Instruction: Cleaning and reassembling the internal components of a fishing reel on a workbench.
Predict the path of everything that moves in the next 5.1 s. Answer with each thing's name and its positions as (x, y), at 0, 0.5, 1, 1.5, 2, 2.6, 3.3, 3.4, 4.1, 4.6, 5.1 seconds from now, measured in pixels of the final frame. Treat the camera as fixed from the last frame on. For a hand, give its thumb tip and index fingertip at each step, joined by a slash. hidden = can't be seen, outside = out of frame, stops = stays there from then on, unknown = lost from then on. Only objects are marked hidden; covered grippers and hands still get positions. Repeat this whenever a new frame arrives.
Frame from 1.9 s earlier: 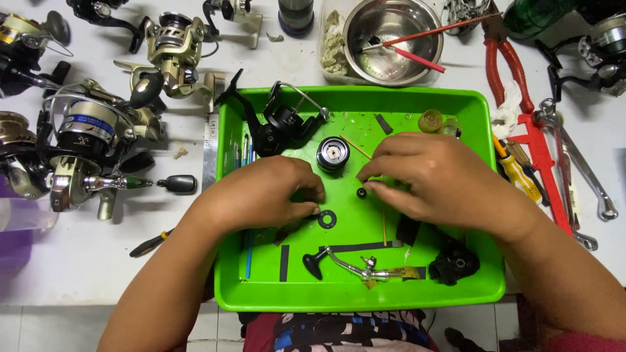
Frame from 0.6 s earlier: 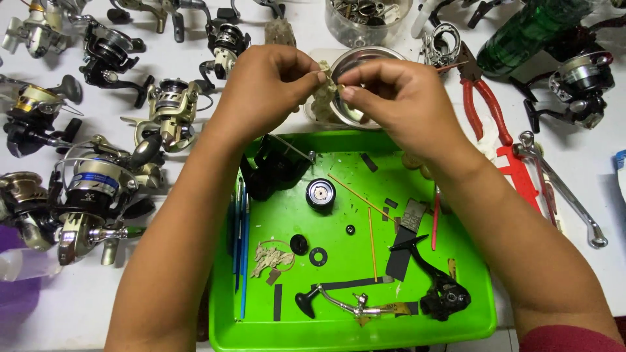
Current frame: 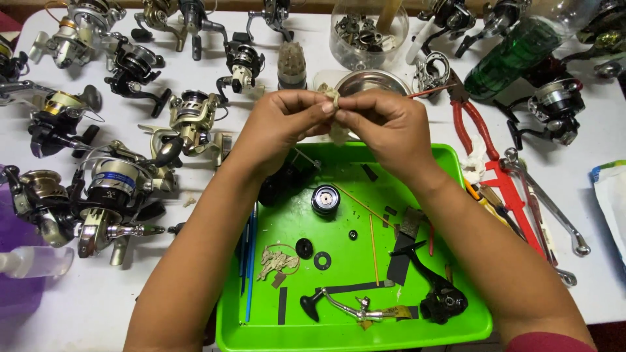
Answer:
crumpled stained tissue: (334, 112) (339, 128) (345, 137) (352, 138) (351, 140) (353, 135) (353, 135) (350, 130) (349, 134) stops
left hand: (337, 106)/(337, 102) (337, 113)/(338, 115) (338, 113)/(343, 117) (345, 115)/(350, 117) (344, 112)/(347, 115) (348, 115)/(349, 115) (347, 117)/(349, 115) (350, 118)/(354, 115) (348, 113)/(351, 114) (342, 117)/(348, 118) (342, 112)/(347, 114)
right hand: (337, 113)/(339, 102) (337, 120)/(342, 102) (345, 119)/(346, 113) (352, 118)/(353, 111) (350, 118)/(354, 109) (357, 117)/(356, 118) (355, 118)/(356, 115) (355, 118)/(357, 112) (361, 111)/(360, 105) (353, 115)/(351, 110) (355, 117)/(352, 117)

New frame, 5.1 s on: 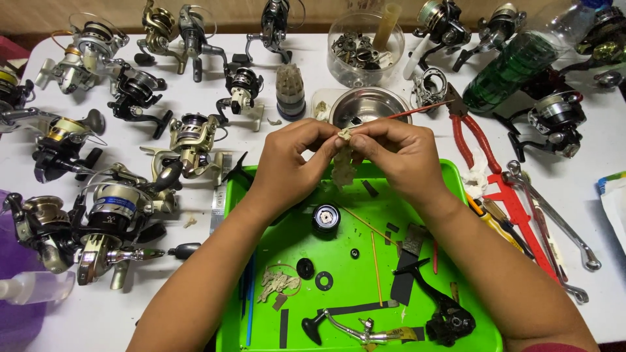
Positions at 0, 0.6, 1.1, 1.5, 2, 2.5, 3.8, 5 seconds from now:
crumpled stained tissue: (343, 158) (341, 159) (334, 122) (326, 133) (324, 122) stops
small brass nut: hidden hidden (359, 129) (361, 121) (360, 123) (339, 145) (348, 135) (341, 149)
round black drag knob: (305, 268) (305, 268) (305, 268) (305, 268) (305, 268) (305, 268) (330, 145) (328, 150)
left hand: (340, 135)/(345, 136) (336, 131)/(343, 133) (324, 99)/(325, 105) (322, 117)/(322, 116) (346, 143)/(319, 148) (307, 262)/(309, 247) (336, 158)/(330, 116) (337, 164)/(331, 123)
right hand: (353, 139)/(350, 138) (349, 143)/(347, 130) (365, 128)/(364, 125) (365, 124)/(363, 110) (363, 127)/(364, 117) (344, 145)/(343, 137) (354, 138)/(350, 125) (345, 151)/(342, 144)

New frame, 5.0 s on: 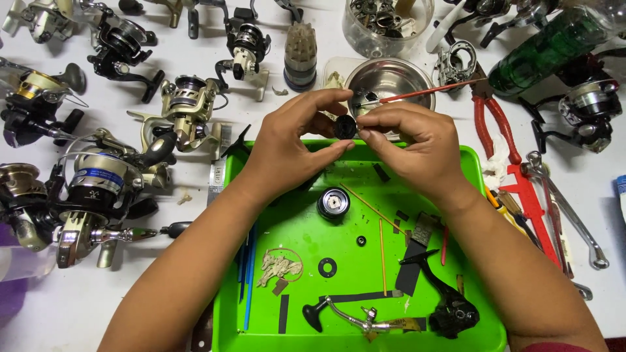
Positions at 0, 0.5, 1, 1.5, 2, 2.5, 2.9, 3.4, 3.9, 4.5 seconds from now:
small brass nut: (359, 127) (362, 120) (358, 126) (386, 103) (382, 169) (378, 224) (376, 261) stops
round black drag knob: (344, 127) (344, 131) (345, 131) (371, 171) (372, 170) (376, 179) (377, 181) (377, 183) (379, 189) (379, 188)
pink-handled paintbrush: (445, 244) (445, 244) (445, 244) (445, 244) (445, 244) (445, 244) (445, 244) (454, 221) (501, 183) (497, 179)
left hand: (353, 144)/(351, 95) (352, 146)/(350, 100) (352, 147)/(353, 103) (372, 187)/(390, 154) (376, 187)/(384, 157) (380, 200)/(389, 163) (376, 205)/(390, 160) (378, 207)/(384, 171) (379, 214)/(387, 178) (379, 211)/(388, 177)
right hand: (362, 129)/(360, 122) (365, 129)/(363, 111) (364, 132)/(360, 122) (391, 106)/(386, 92) (454, 192)/(459, 179) (375, 268)/(368, 261) (457, 222)/(453, 216) (470, 238)/(445, 225) (476, 185)/(484, 181) (474, 182)/(478, 181)

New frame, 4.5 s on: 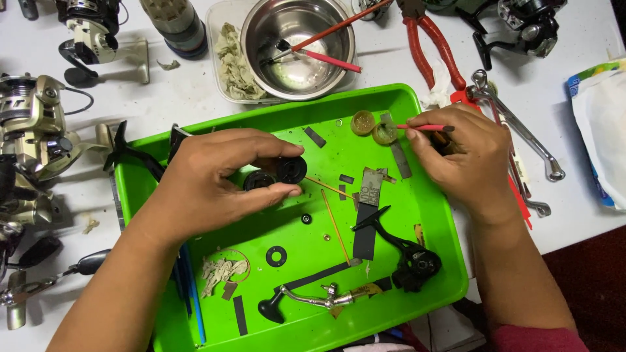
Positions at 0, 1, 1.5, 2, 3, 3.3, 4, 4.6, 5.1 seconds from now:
pink-handled paintbrush: (421, 127) (456, 111) (481, 155) hidden hidden hidden hidden hidden hidden
right hand: (409, 128)/(413, 126) (445, 110)/(451, 98) (465, 136)/(472, 115) (347, 175)/(344, 159) (340, 177)/(339, 171) (378, 174)/(381, 168) (343, 187)/(340, 180) (343, 197)/(333, 189) (331, 187)/(339, 182)

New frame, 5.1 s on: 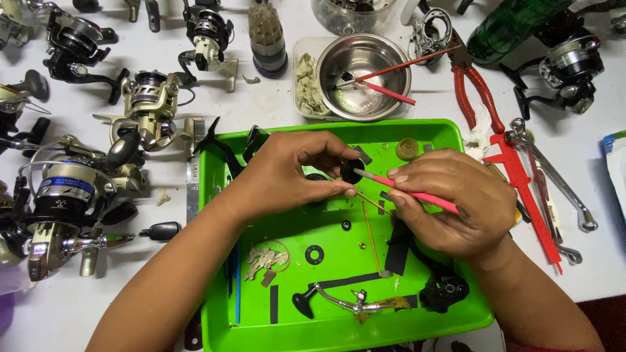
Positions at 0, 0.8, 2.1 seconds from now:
pink-handled paintbrush: (411, 191) (412, 182) (458, 199)
right hand: (392, 186)/(400, 183) (391, 182)/(404, 165) (465, 210)/(446, 201)

